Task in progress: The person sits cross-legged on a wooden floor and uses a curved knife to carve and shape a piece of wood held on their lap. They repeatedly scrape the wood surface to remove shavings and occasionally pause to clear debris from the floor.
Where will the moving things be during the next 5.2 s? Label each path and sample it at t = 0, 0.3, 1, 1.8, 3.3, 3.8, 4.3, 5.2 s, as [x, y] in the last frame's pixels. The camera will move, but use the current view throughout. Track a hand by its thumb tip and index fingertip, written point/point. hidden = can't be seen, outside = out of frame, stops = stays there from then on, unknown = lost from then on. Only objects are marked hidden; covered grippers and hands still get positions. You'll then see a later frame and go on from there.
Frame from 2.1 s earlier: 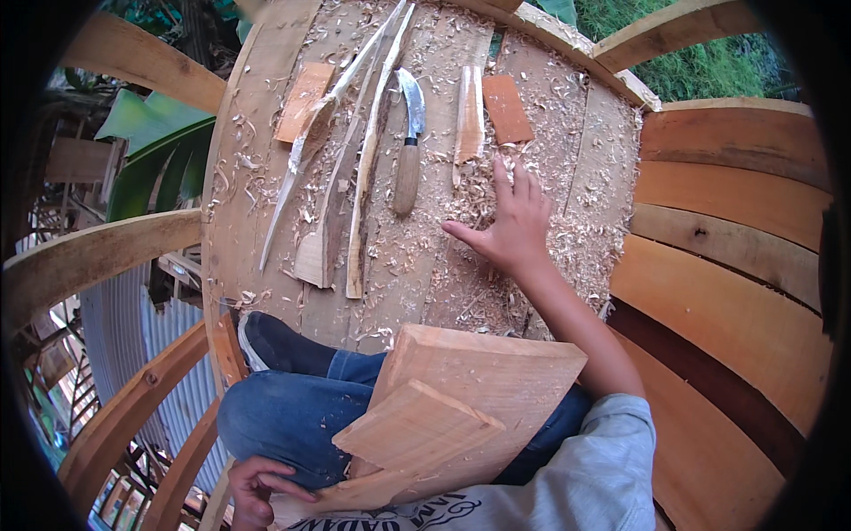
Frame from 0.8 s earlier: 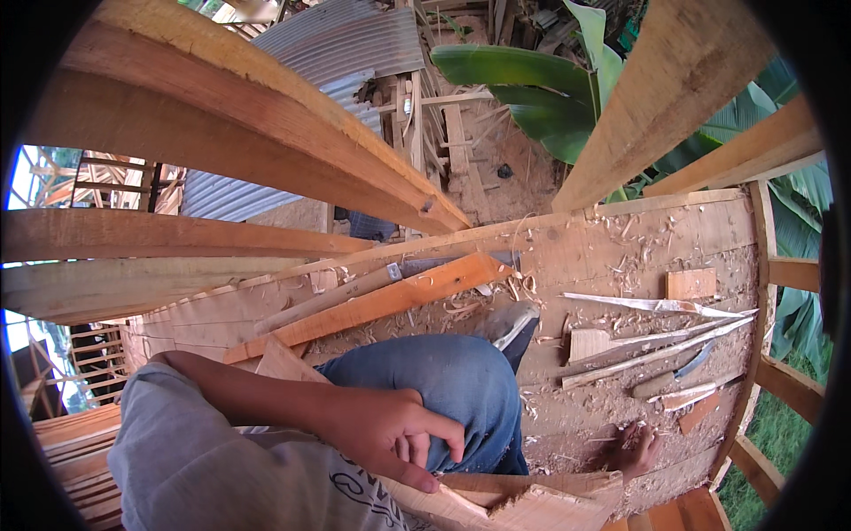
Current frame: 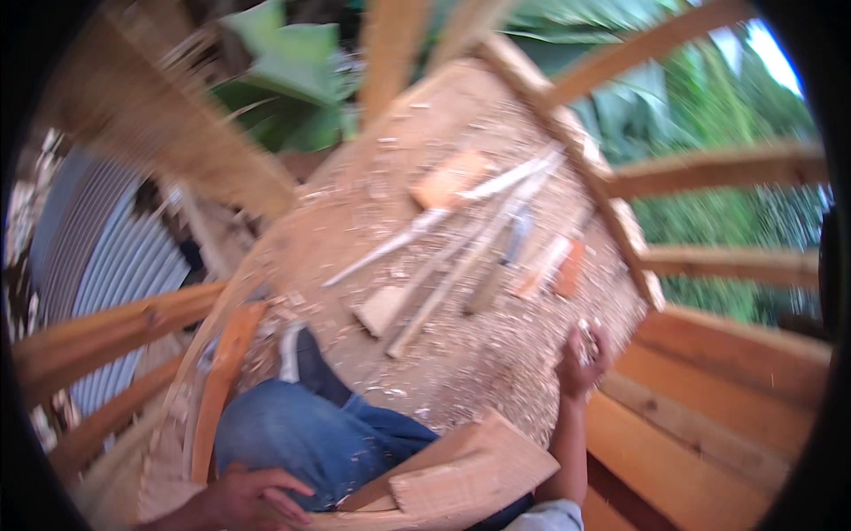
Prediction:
wide shaped wooden workpiece: [459, 475] [458, 478] [448, 462] [458, 473] [443, 486] [431, 489] [446, 482] [396, 474]
handful of wood shavings: [586, 344] [632, 359] [732, 221] hidden hidden hidden hidden hidden
left hand: outside/[303, 492] [283, 520]/[295, 474] [274, 505]/[274, 467] [282, 520]/[286, 484] [318, 527]/[324, 492] [316, 527]/[323, 496] [272, 519]/[274, 481] [237, 499]/[242, 452]
right hand: [571, 333]/[580, 329] [624, 339]/[630, 340] [721, 208]/[730, 209] [604, 306]/[603, 316] [537, 390]/[568, 365] [533, 395]/[559, 369] [502, 405]/[538, 372] [568, 394]/[577, 378]

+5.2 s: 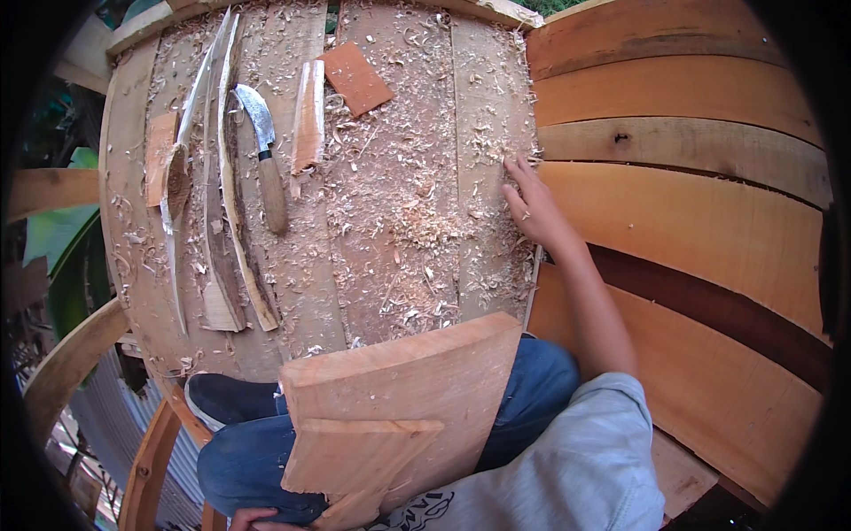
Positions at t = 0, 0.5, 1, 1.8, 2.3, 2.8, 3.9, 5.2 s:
wide shaped wooden workpiece: [392, 418] [381, 409] [369, 412] [379, 406] [391, 407] [391, 410] [387, 411] [369, 405]
left hand: outside/[263, 502] outside/[257, 502] [239, 524]/[251, 501] outside/[257, 498] outside/[264, 497] outside/[269, 507] outside/[266, 506] outside/[253, 500]
right hand: [508, 188]/[507, 161] [528, 251]/[504, 218] [526, 273]/[534, 252] [524, 265]/[534, 248] [522, 216]/[526, 201] [484, 31]/[515, 15] [529, 257]/[538, 237] [483, 303]/[490, 305]

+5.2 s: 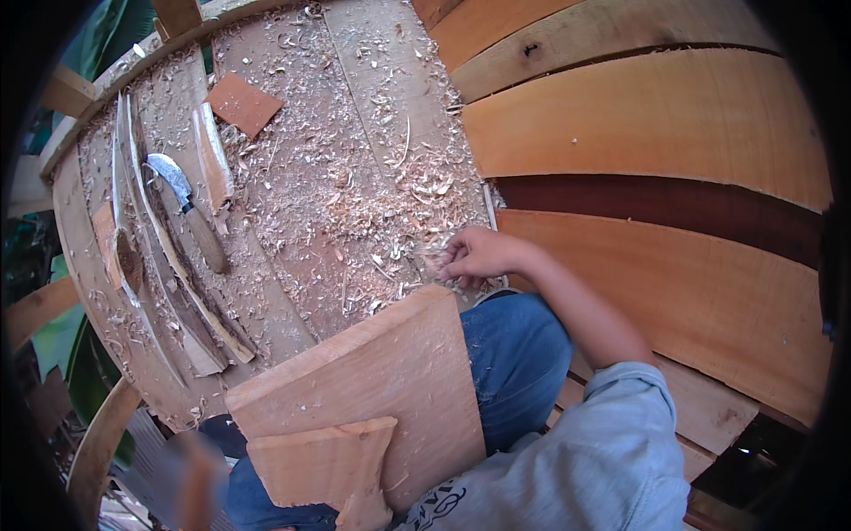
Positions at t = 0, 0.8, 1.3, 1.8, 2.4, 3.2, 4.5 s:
wide shaped wooden workpiece: [366, 405] [366, 405] [374, 410] [395, 415] stops
left hand: outside/[284, 522] outside/[285, 527] outside/[292, 527] outside/[298, 530] outside/[301, 529] outside/[306, 527] outside/[310, 525]
right hand: [452, 271]/[462, 270] [420, 307]/[411, 309] [401, 251]/[405, 169] [366, 276]/[343, 183] [371, 261]/[350, 191] [336, 188]/[347, 115] [288, 210]/[272, 150]

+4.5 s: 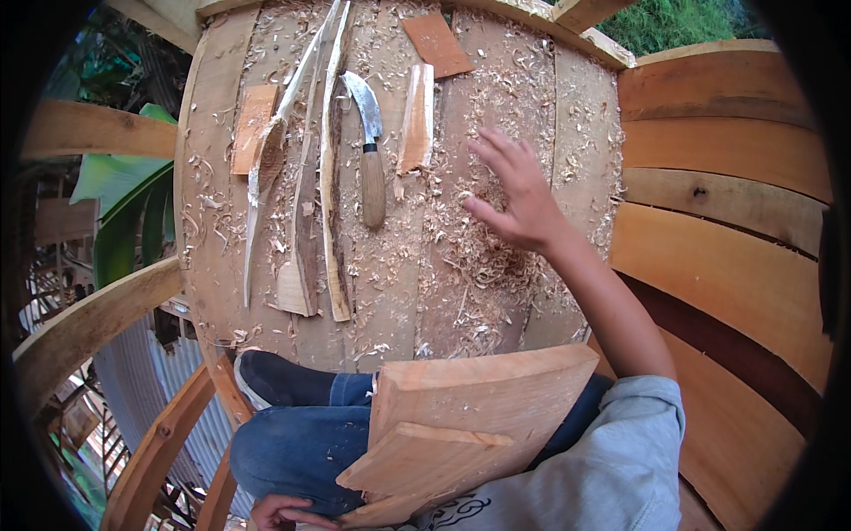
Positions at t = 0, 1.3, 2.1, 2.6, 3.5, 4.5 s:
wide shaped wooden workpiece: [465, 431] [453, 428] [456, 433] [464, 437] [468, 439] [478, 402]
handful of wood shavings: [489, 252] [547, 244] [508, 236] [454, 219] [496, 248] hidden
left hand: outside/[307, 496] outside/[296, 493] outside/[296, 496] outside/[293, 507] outside/[285, 508] outside/[307, 490]
right hand: [465, 210]/[473, 149] [572, 248]/[581, 238] [475, 292]/[484, 210] [424, 280]/[434, 191] [498, 252]/[498, 245] unknown

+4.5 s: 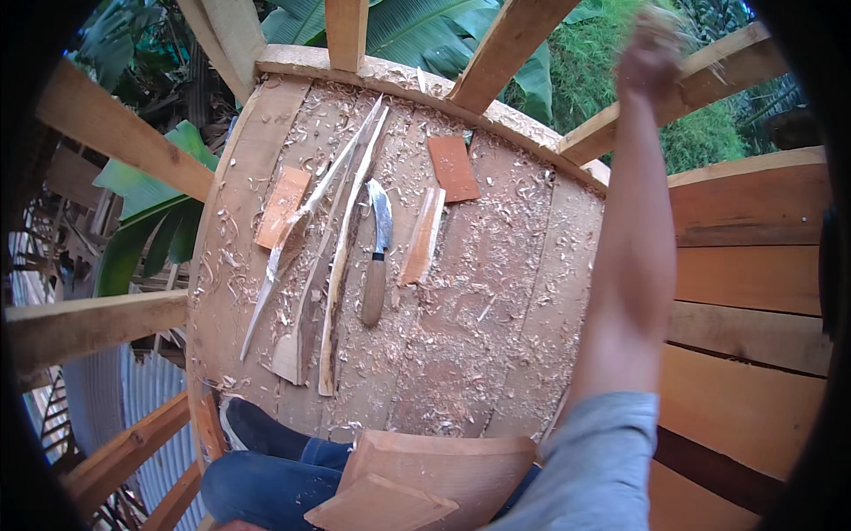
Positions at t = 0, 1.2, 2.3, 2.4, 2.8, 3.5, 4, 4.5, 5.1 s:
pair of long wood strips: [330, 252] [330, 252] [330, 252] [330, 252] [330, 252] [330, 252] [330, 252] [317, 283] [368, 292]
wide shaped wooden workpiece: [428, 481] [403, 502] [388, 508] [407, 500] [418, 500] [413, 498] [420, 498] [424, 493] [425, 492]
right hand: [606, 42]/[628, 46] [508, 340]/[512, 305] [516, 362]/[526, 326] [513, 362]/[522, 326] [505, 363]/[520, 326] [430, 378]/[422, 342] [388, 357]/[369, 340] [331, 329]/[292, 320] [350, 360]/[337, 355]

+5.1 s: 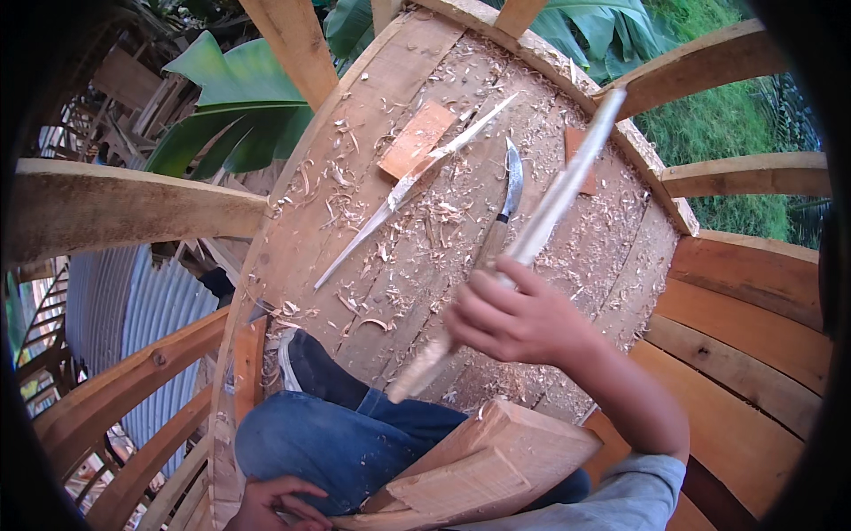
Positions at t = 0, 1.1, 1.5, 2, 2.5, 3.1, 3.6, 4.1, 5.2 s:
pair of long wood strips: [521, 252] [616, 283] stops
left hand: [314, 522]/[317, 497] [325, 529]/[327, 490] outside/[328, 489] outside/[324, 491] outside/[325, 498] outside/[326, 501] outside/[323, 499] outside/[328, 501] outside/[335, 499]
right hand: [472, 314]/[464, 306] [499, 181]/[492, 145] [457, 231]/[437, 200] [557, 110]/[575, 106] [505, 73]/[493, 51] [568, 118]/[551, 90] [527, 100]/[551, 87] [518, 118]/[524, 114] [393, 285]/[391, 246]

